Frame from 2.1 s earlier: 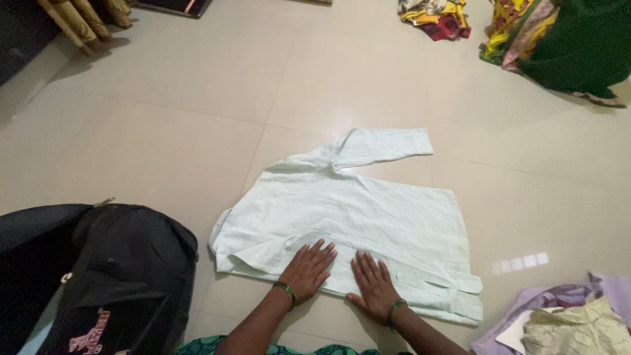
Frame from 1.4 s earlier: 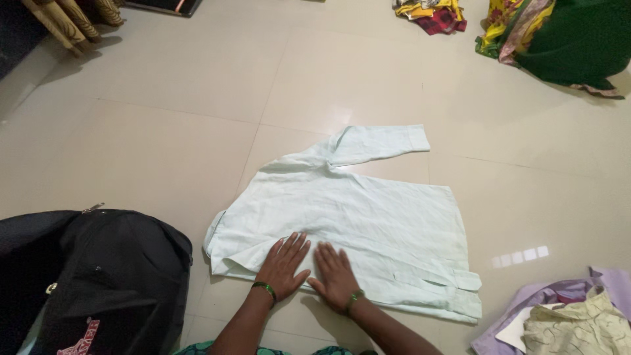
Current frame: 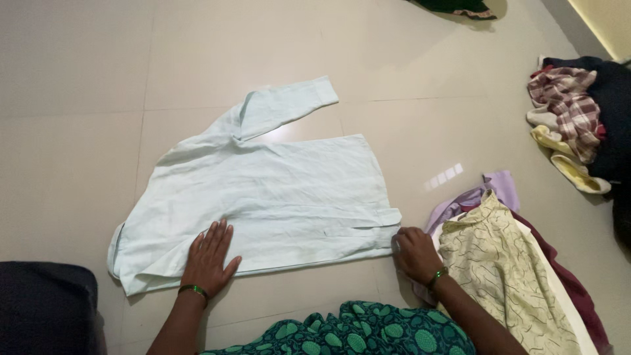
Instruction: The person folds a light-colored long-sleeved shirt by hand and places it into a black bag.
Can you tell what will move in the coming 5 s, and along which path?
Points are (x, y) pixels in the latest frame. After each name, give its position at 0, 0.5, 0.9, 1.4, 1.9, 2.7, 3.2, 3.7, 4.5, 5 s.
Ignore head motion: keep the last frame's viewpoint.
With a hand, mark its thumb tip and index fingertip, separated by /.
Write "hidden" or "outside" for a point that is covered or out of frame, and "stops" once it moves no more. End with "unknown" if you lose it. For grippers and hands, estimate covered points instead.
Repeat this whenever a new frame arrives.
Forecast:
left hand: (239, 256)/(229, 225) (238, 258)/(229, 226) (238, 257)/(229, 226) (241, 256)/(231, 225) (240, 259)/(230, 228) (256, 237)/(250, 211) (241, 241)/(234, 214) (240, 240)/(236, 212) (237, 241)/(233, 213) (248, 247)/(246, 221)
right hand: (397, 252)/(395, 238) (394, 248)/(393, 241) (401, 250)/(396, 242) (392, 230)/(388, 213) (333, 240)/(344, 207) (348, 240)/(358, 209) (344, 236)/(356, 208) (237, 250)/(249, 215) (342, 243)/(350, 210) (343, 243)/(352, 210)

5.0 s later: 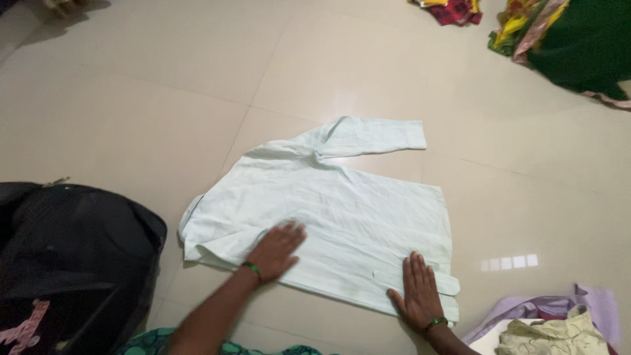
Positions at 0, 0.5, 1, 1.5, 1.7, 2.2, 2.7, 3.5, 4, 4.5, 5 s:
pale mint long-sleeved shirt: (320, 215) (320, 215) (320, 215) (320, 215) (320, 215) (320, 215) (320, 215) (315, 237) stops
left hand: (297, 257)/(303, 232) (260, 247)/(258, 220) (288, 257)/(293, 231) (288, 258)/(294, 231) (286, 259)/(293, 232) (285, 258)/(293, 231) (287, 258)/(293, 231) (251, 314)/(247, 282) (255, 260)/(259, 259) (263, 207)/(259, 185) (268, 206)/(263, 184)
right hand: (390, 289)/(409, 258) (390, 289)/(406, 258) (391, 290)/(408, 259) (294, 264)/(313, 230) (293, 267)/(312, 231) (385, 283)/(404, 250) (405, 286)/(425, 256) (380, 334)/(390, 317) (358, 283)/(367, 289) (341, 222)/(351, 197) (399, 215)/(419, 202)

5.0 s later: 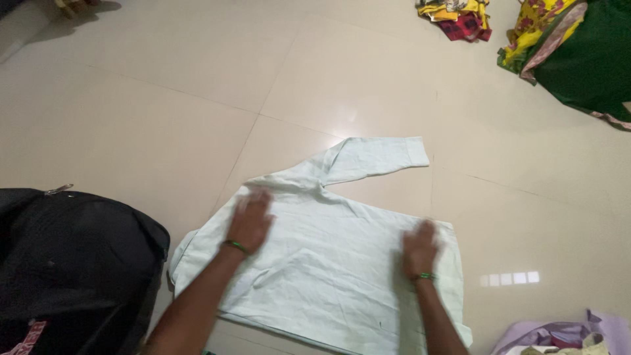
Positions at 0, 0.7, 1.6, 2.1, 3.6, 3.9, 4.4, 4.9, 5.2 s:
pale mint long-sleeved shirt: (320, 252) (320, 252) (320, 252) (320, 252) (318, 253) (317, 276) (309, 293) (309, 293) (314, 288)
left hand: (273, 217)/(268, 194) (264, 218)/(261, 193) (261, 213)/(257, 188) (259, 211)/(256, 186) (277, 178)/(276, 175) (258, 231)/(260, 225) (221, 262)/(222, 255) (217, 243)/(196, 228) (220, 248)/(205, 226)
right hand: (405, 231)/(426, 218) (354, 240)/(369, 215) (423, 244)/(445, 228) (330, 246)/(342, 218) (434, 240)/(434, 236) (440, 297)/(435, 292) (411, 330)/(414, 306) (394, 311)/(400, 292) (390, 324)/(391, 308)

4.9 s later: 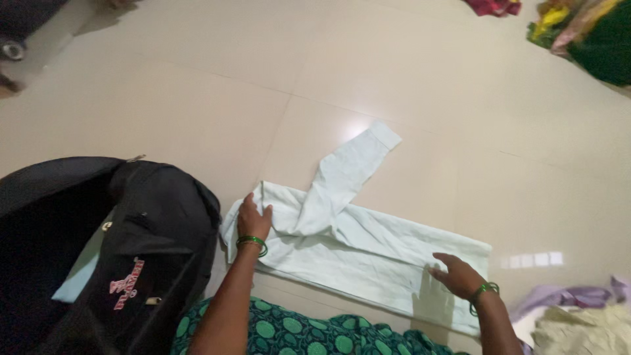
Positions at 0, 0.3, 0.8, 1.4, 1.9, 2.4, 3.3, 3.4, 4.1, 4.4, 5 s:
left hand: (271, 207)/(252, 194) (274, 211)/(259, 192) (267, 208)/(258, 194) (272, 192)/(273, 175) (264, 189)/(263, 176) (285, 190)/(291, 185) (299, 208)/(290, 181) (297, 210)/(290, 182) (297, 205)/(299, 190) (297, 206)/(301, 184) (344, 176)/(326, 147)
right hand: (431, 270)/(435, 255) (426, 282)/(426, 269) (425, 288)/(425, 267) (420, 286)/(425, 267) (423, 288)/(423, 264) (405, 246)/(421, 224) (415, 250)/(445, 234) (432, 250)/(467, 240) (327, 218)/(341, 197) (413, 232)/(438, 215) (433, 238)/(461, 224)

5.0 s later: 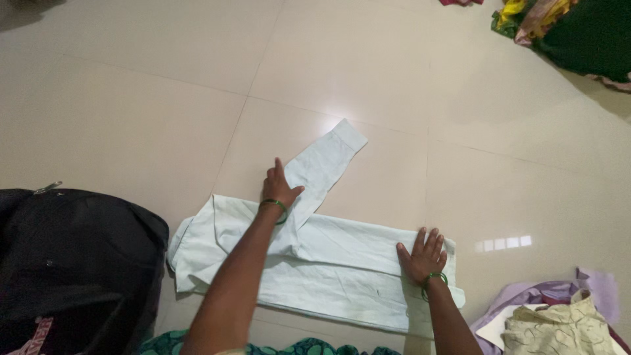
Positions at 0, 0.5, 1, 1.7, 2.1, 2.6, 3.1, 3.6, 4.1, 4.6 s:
pale mint long-sleeved shirt: (315, 258) (323, 266) (324, 270) (324, 270) (322, 271) (322, 270) stops
left hand: (301, 188)/(279, 158) (310, 330)/(319, 322) (276, 232)/(262, 210) (256, 241)/(254, 216) (257, 234)/(259, 224) (261, 226)/(265, 217) (252, 223)/(238, 198) (251, 222)/(233, 197) stops
right hand: (398, 245)/(426, 228) (396, 246)/(422, 227) (396, 246)/(423, 227) (396, 247)/(423, 227) (396, 248)/(423, 228) (396, 246)/(422, 227) (395, 246)/(422, 226) (387, 234)/(418, 219) (245, 227)/(262, 200) (398, 234)/(426, 220)

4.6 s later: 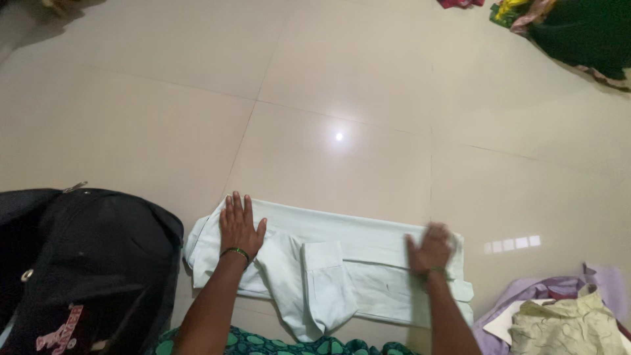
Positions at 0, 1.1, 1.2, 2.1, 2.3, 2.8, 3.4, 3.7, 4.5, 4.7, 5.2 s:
left hand: (264, 219)/(245, 195) (268, 217)/(240, 198) (265, 216)/(239, 196) (274, 227)/(244, 197) (276, 227)/(245, 197) (275, 227)/(245, 197) (357, 237)/(325, 215) (314, 219)/(279, 204) (271, 203)/(250, 183) stops
right hand: (407, 237)/(435, 223) (419, 247)/(447, 233) (420, 247)/(447, 233) (268, 240)/(282, 211) (316, 234)/(334, 207) (421, 241)/(452, 228) (421, 244)/(449, 229) (422, 244)/(449, 229) (422, 241)/(452, 229) (387, 222)/(417, 211) (311, 233)/(330, 204)

